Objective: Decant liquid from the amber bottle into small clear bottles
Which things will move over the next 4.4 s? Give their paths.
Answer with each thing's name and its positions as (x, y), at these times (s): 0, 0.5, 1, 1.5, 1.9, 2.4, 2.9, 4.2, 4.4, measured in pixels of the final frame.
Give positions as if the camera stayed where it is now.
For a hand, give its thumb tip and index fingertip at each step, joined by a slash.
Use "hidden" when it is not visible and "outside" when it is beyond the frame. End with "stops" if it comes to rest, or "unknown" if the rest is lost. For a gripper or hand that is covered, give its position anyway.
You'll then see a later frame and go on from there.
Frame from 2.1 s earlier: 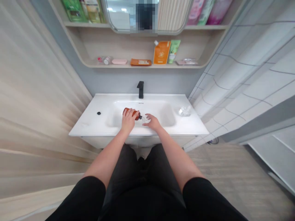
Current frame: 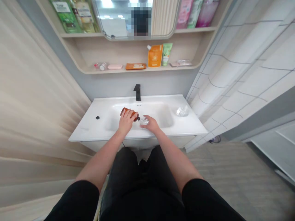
amber bottle with white label: (130, 114) (130, 114) (130, 113) (131, 112) (131, 112) (132, 111) (132, 110) (138, 106) (138, 106)
left hand: (132, 119)/(138, 113) (132, 118)/(138, 112) (133, 117)/(138, 112) (133, 117)/(139, 112) (133, 117)/(139, 112) (134, 116)/(140, 111) (134, 116)/(141, 111) (139, 113)/(146, 111) (139, 113)/(146, 111)

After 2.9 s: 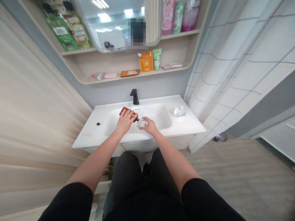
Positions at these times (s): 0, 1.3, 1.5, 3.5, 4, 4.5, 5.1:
amber bottle with white label: (129, 114) (133, 109) (133, 109) (94, 115) stops
white pump cap: (87, 136) hidden hidden hidden (114, 113) (136, 116) (139, 121)
left hand: (131, 120)/(137, 115) (135, 116)/(142, 114) (135, 117)/(142, 114) (87, 138)/(90, 135) (118, 116)/(117, 112) (138, 120)/(139, 116) (139, 125)/(142, 121)

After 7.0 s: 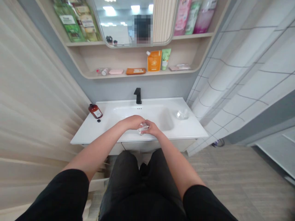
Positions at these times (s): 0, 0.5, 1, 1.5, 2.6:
small clear bottle: (143, 128) (152, 121) (189, 122) (185, 120) (185, 120)
white pump cap: hidden (148, 118) (185, 118) (181, 118) (181, 118)
small black cap: (99, 120) (99, 120) (99, 120) (99, 120) (89, 108)
left hand: (141, 126)/(143, 126) (129, 126)/(128, 124) (127, 131)/(128, 130) (127, 129)/(127, 127) (90, 111)/(87, 109)
right hand: (141, 133)/(142, 124) (147, 123)/(154, 117) (183, 120)/(194, 121) (168, 120)/(170, 118) (152, 127)/(151, 128)

